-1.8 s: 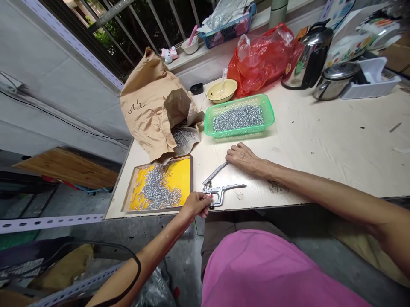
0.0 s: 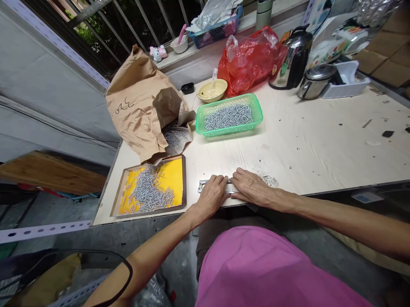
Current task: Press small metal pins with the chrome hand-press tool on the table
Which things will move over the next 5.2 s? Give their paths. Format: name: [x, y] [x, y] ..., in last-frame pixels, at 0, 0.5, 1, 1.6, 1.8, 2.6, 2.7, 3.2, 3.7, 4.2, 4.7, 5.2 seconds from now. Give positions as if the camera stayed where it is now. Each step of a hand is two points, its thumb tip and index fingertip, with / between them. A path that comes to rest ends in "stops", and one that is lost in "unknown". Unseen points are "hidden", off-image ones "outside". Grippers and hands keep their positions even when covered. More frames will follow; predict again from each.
chrome hand-press pliers: [221, 188] [218, 183] [213, 186] [211, 182] [212, 184] [214, 183] [216, 182] [216, 182] [214, 180] [215, 179] [215, 184] [216, 183]
left hand: [228, 193]/[229, 181] [229, 182]/[221, 183] [241, 197]/[242, 186] [233, 197]/[241, 186] [229, 194]/[240, 183] [175, 184]/[178, 181] [163, 187]/[166, 186] [165, 193]/[167, 193] [208, 186]/[208, 190] [210, 186]/[207, 192] [211, 193]/[209, 197] [207, 195]/[207, 199]
right hand: [232, 193]/[234, 187] [225, 181]/[230, 181] [227, 162]/[229, 163] [202, 195]/[202, 198] [194, 183]/[194, 187] [231, 188]/[230, 187] [231, 188]/[230, 188] [232, 186]/[230, 186] [232, 183]/[231, 183] [233, 183]/[231, 183] [232, 190]/[220, 161] [230, 185]/[222, 170]

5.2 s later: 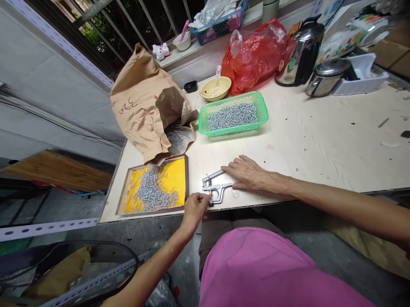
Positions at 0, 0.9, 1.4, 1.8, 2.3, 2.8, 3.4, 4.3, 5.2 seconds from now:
chrome hand-press pliers: [218, 185] [222, 177] [216, 184] [215, 186] [212, 183] [221, 182] stops
left hand: [210, 197]/[210, 201] [224, 179]/[225, 175] [246, 197]/[247, 187] [176, 194]/[179, 190] [168, 191]/[170, 194] [211, 184]/[210, 187] [213, 189]/[210, 195] [215, 190]/[208, 196] [216, 192]/[210, 197]
right hand: [233, 187]/[225, 172] [232, 178]/[233, 173] [220, 172]/[221, 172] [205, 195]/[208, 196] [206, 160]/[203, 161] [233, 184]/[234, 186] [233, 185]/[234, 186] [235, 184]/[233, 187] [236, 192]/[225, 162]

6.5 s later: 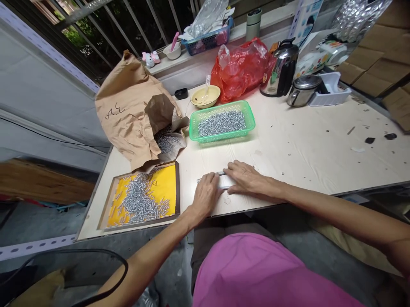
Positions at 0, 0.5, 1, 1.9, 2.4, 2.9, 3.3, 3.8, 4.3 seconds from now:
chrome hand-press pliers: [220, 181] [208, 194] [206, 198] [210, 191] [211, 190] [211, 192] [211, 191] [218, 188] [217, 185]
left hand: [223, 189]/[222, 179] [245, 208]/[240, 193] [163, 205]/[165, 202] [201, 199]/[199, 202] [206, 200]/[199, 205] [207, 201]/[199, 205] [204, 198]/[200, 203] [223, 197]/[222, 181] [222, 193]/[221, 185]
right hand: [228, 192]/[228, 178] [212, 184]/[210, 183] [191, 177]/[193, 180] [223, 196]/[224, 197] [223, 195]/[224, 197] [224, 201]/[216, 172] [224, 194]/[215, 178] [230, 196]/[228, 184] [227, 193]/[227, 182]

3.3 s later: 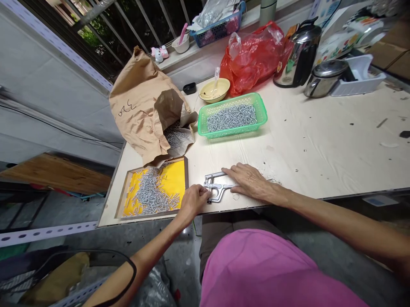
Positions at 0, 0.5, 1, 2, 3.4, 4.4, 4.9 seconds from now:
left hand: [212, 192]/[208, 196] [232, 192]/[231, 176] [231, 187]/[229, 180] [196, 207]/[200, 202] [213, 194]/[209, 200] [209, 196]/[208, 200] [231, 192]/[230, 175]
right hand: [232, 188]/[224, 173] [239, 191]/[236, 179] [236, 187]/[236, 177] [207, 199]/[209, 202] [232, 192]/[231, 192] [231, 190]/[223, 174] [237, 192]/[233, 177]

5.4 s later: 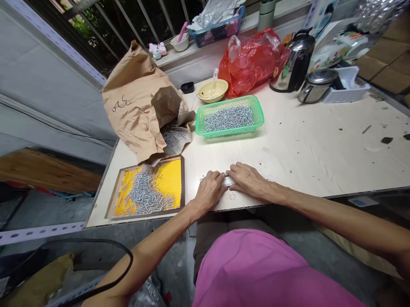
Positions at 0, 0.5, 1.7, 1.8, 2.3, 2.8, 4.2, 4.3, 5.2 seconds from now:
chrome hand-press pliers: [222, 182] [213, 188] [213, 191] [213, 191] [217, 187] stops
left hand: [227, 187]/[226, 180] [235, 198]/[239, 192] [165, 201]/[167, 202] [165, 200]/[166, 202] [207, 194]/[208, 194] [204, 194]/[204, 194] [212, 196]/[208, 203] stops
right hand: [229, 186]/[230, 179] [232, 166]/[232, 167] [222, 147]/[218, 139] [225, 171]/[221, 167] [233, 191]/[232, 191] [234, 188]/[235, 189] [234, 186]/[236, 189] [235, 186]/[236, 189] [232, 188]/[231, 176]

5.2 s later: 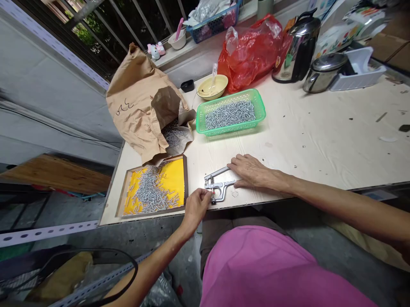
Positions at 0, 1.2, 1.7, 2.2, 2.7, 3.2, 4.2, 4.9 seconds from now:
left hand: [213, 192]/[211, 197] [236, 188]/[236, 176] [248, 199]/[247, 186] [230, 200]/[233, 192] [170, 195]/[174, 197] [211, 191]/[209, 197] [218, 196]/[210, 201] [221, 200]/[213, 205]
right hand: [235, 185]/[233, 173] [233, 173]/[233, 168] [217, 180]/[216, 179] [190, 176]/[191, 179] [222, 163]/[218, 158] [240, 185]/[233, 187] [242, 185]/[234, 187] [235, 193]/[227, 169]

